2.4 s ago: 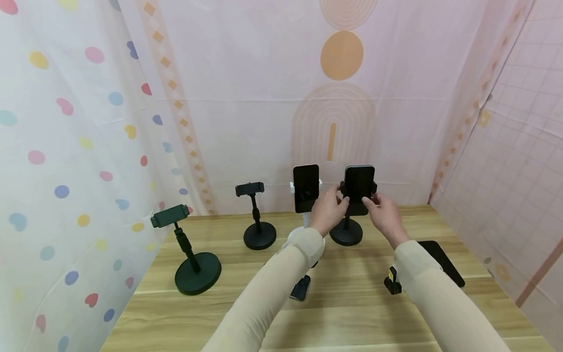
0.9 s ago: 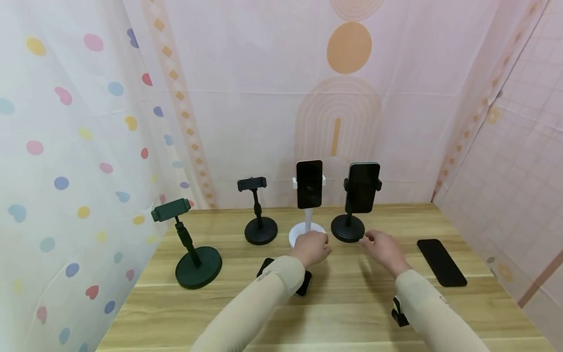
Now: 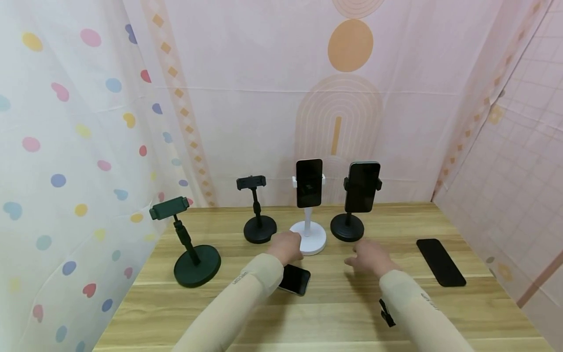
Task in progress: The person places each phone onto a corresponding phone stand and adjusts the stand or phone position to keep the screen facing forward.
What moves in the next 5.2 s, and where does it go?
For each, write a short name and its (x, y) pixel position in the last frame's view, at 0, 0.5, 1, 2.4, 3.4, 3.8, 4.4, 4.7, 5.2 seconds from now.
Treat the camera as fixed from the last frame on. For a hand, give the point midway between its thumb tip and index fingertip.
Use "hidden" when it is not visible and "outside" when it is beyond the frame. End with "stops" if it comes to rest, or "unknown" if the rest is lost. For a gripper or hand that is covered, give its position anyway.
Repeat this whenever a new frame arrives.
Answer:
short black phone stand: (257, 209) (257, 209) (257, 209) (257, 209) (257, 209) (258, 210) (263, 215) stops
left hand: (286, 250) (273, 254) (263, 253) (245, 226) (246, 203) (247, 201) (250, 203) (253, 204) (253, 208)
right hand: (336, 254) (331, 254) (327, 259) (320, 264) (322, 266) (323, 265) (322, 267) (319, 267) (306, 269)

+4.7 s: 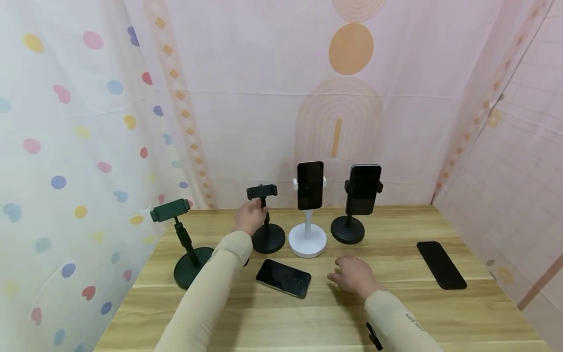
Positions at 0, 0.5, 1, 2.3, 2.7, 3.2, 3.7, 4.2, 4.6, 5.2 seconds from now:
right hand: (320, 269) (306, 271) (294, 277) (279, 284) (280, 285) (281, 288) (281, 288) (283, 289) (286, 289) (288, 285)

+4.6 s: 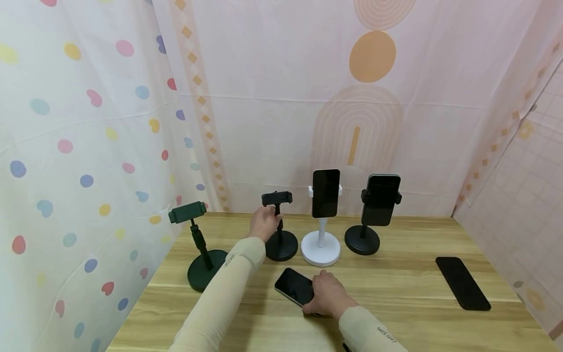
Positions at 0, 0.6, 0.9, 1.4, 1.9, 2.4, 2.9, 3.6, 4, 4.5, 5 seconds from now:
black smartphone with silver edge: (297, 288) (301, 283) (301, 278) (302, 266) (304, 258) (305, 252) (302, 245) (306, 236) (309, 232) (310, 227) (308, 222)
short black phone stand: (280, 226) (281, 227) (280, 226) (279, 227) (279, 226) (278, 227) (278, 229) (283, 238) stops
left hand: (268, 216) (268, 216) (268, 216) (267, 216) (268, 215) (268, 216) (266, 222) (256, 213) (248, 198) (254, 192) (257, 197)
right hand: (297, 296) (300, 293) (300, 288) (300, 275) (300, 269) (299, 262) (296, 256) (297, 248) (298, 244) (299, 238) (298, 234)

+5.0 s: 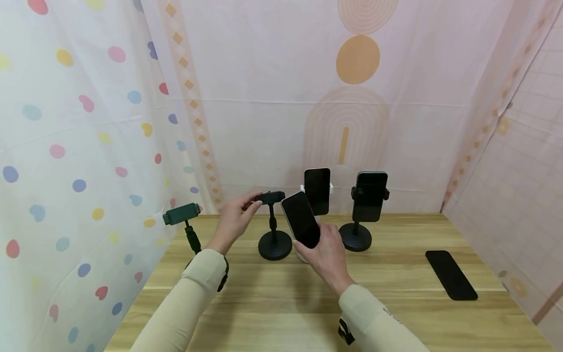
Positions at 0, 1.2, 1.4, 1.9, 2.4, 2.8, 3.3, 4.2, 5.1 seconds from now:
black smartphone with silver edge: (301, 220) (281, 200) (277, 198) stops
right hand: (291, 232) (269, 213) (265, 211) (261, 211) (259, 211) (260, 210) stops

